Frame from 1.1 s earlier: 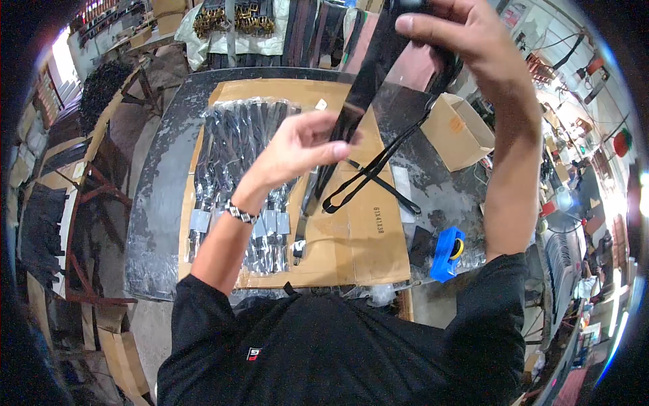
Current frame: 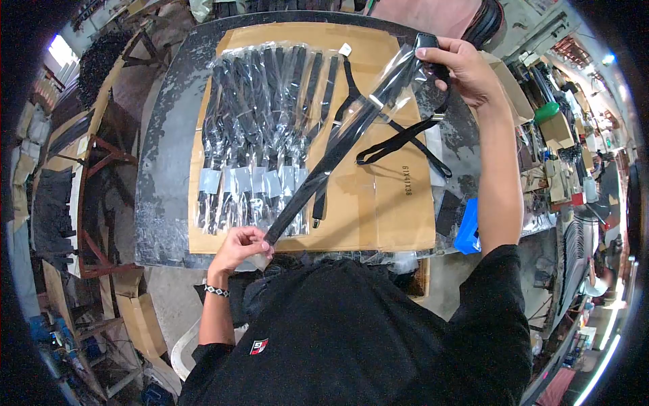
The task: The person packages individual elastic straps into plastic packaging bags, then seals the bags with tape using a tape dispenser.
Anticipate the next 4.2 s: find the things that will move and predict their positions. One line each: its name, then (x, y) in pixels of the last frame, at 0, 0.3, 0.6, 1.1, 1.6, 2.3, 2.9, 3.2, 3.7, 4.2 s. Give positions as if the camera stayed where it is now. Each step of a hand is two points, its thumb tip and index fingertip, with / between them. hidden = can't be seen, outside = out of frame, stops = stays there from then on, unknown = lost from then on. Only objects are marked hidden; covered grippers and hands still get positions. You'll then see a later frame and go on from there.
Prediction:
black Y-shaped elastic suspenders: (390, 96) (378, 90) (367, 123) (361, 131) (368, 132) (372, 129) (373, 134) stops
long clear plastic sleeve bag: (335, 157) (327, 149) (323, 166) (317, 180) (319, 177) (322, 178) stops
left hand: (268, 246)/(265, 245) (278, 218)/(277, 219) (277, 229)/(275, 230) (271, 231)/(270, 233) (272, 226)/(271, 227) (274, 225)/(273, 226) (272, 224)/(271, 227) (275, 224)/(273, 227) (268, 222)/(262, 220) (267, 208)/(261, 206)
right hand: (419, 52)/(418, 56) (405, 47)/(406, 49) (378, 97)/(379, 99) (382, 148)/(386, 144) (359, 182)/(365, 166) (401, 217)/(404, 207) (419, 231)/(417, 231) (424, 229)/(420, 232) (428, 256)/(429, 259) (424, 260)/(424, 266)

